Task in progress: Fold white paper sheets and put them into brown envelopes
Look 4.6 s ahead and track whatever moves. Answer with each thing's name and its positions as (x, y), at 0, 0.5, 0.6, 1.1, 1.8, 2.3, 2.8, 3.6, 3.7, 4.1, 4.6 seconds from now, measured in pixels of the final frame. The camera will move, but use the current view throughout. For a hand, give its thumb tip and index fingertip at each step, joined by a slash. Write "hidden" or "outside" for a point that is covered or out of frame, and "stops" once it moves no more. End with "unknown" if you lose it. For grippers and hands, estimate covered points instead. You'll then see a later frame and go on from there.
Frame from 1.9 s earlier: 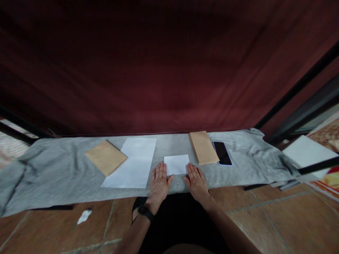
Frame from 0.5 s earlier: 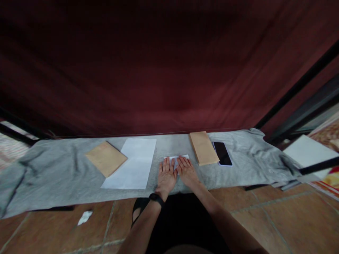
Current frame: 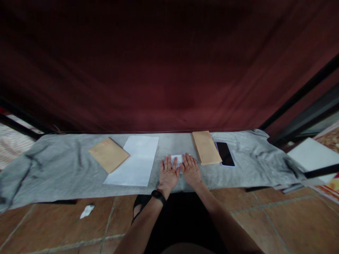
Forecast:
left hand: (178, 169)/(176, 158) (177, 170)/(171, 159) (177, 170)/(171, 159) (175, 172)/(169, 161) (175, 172)/(169, 161) (176, 172)/(169, 161) (183, 184)/(180, 170) (178, 187)/(177, 171) (178, 187)/(178, 172) (179, 186)/(175, 171) (186, 176)/(184, 164)
right hand: (182, 165)/(183, 156) (184, 165)/(187, 156) (184, 165)/(187, 156) (184, 166)/(188, 156) (190, 177)/(194, 165) (186, 181)/(187, 169) (187, 181)/(189, 170) (184, 182)/(182, 171) (182, 183)/(179, 173) (186, 182)/(186, 170) (188, 181)/(187, 171)

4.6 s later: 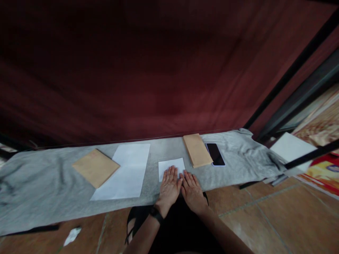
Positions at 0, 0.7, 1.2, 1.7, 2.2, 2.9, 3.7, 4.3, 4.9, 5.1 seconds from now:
left hand: (180, 181)/(177, 169) (172, 175)/(167, 164) (171, 176)/(168, 165) (172, 176)/(168, 165) (171, 175)/(167, 165) (177, 180)/(174, 170) (170, 186)/(164, 174) (171, 188)/(169, 174) stops
right hand: (182, 186)/(180, 175) (181, 186)/(180, 175) (175, 177)/(171, 170) (176, 172)/(173, 164) (176, 169)/(175, 162) (176, 170)/(175, 162) (175, 170)/(175, 161) (174, 182)/(171, 173) (182, 183)/(182, 171) (182, 183)/(182, 171)

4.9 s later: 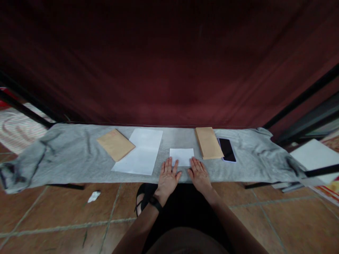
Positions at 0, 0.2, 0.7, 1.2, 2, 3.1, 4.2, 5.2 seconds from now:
left hand: (179, 173)/(178, 161) (179, 173)/(178, 161) (172, 166)/(175, 159) (172, 166)/(176, 161) (174, 157)/(173, 158) (190, 174)/(188, 160) (178, 175)/(175, 161) (169, 169)/(164, 157)
right hand: (190, 170)/(191, 160) (190, 170)/(191, 160) (189, 170)/(191, 160) (190, 169)/(191, 160) (196, 156)/(194, 154) (183, 177)/(180, 166) (193, 175)/(192, 165) (188, 159)/(183, 158)

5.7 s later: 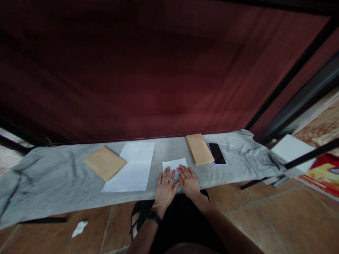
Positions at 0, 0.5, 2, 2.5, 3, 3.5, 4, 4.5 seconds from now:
left hand: (177, 184)/(175, 171) (175, 182)/(174, 171) (174, 183)/(169, 169) (173, 184)/(167, 170) (172, 184)/(167, 169) (174, 178)/(171, 166) (175, 175)/(175, 164) (173, 174)/(169, 164)
right hand: (180, 177)/(177, 170) (180, 177)/(178, 169) (180, 173)/(182, 162) (183, 177)/(185, 165) (186, 181)/(186, 169) (180, 180)/(179, 170) (178, 172)/(175, 165) (179, 170)/(180, 161)

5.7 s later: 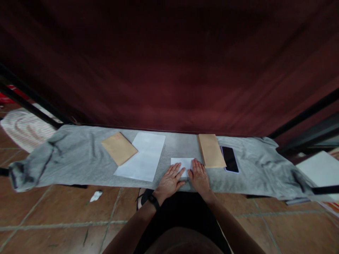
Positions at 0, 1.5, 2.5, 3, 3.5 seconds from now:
left hand: (184, 183)/(185, 170) (176, 184)/(173, 170) (183, 175)/(182, 162) (182, 176)/(178, 162) (179, 176)/(175, 163)

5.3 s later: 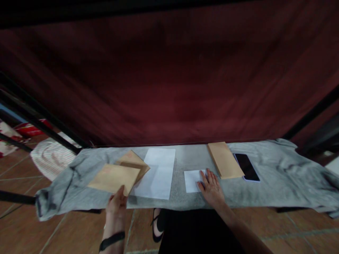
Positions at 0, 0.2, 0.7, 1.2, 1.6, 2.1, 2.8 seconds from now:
brown envelope: hidden (155, 177) (185, 179) (192, 176) (190, 191) stops
right hand: (200, 183)/(202, 172) (201, 183)/(202, 173) (209, 188)/(203, 183) (212, 187)/(209, 184) (213, 194)/(209, 193) (215, 200)/(210, 194) (211, 197)/(207, 195)

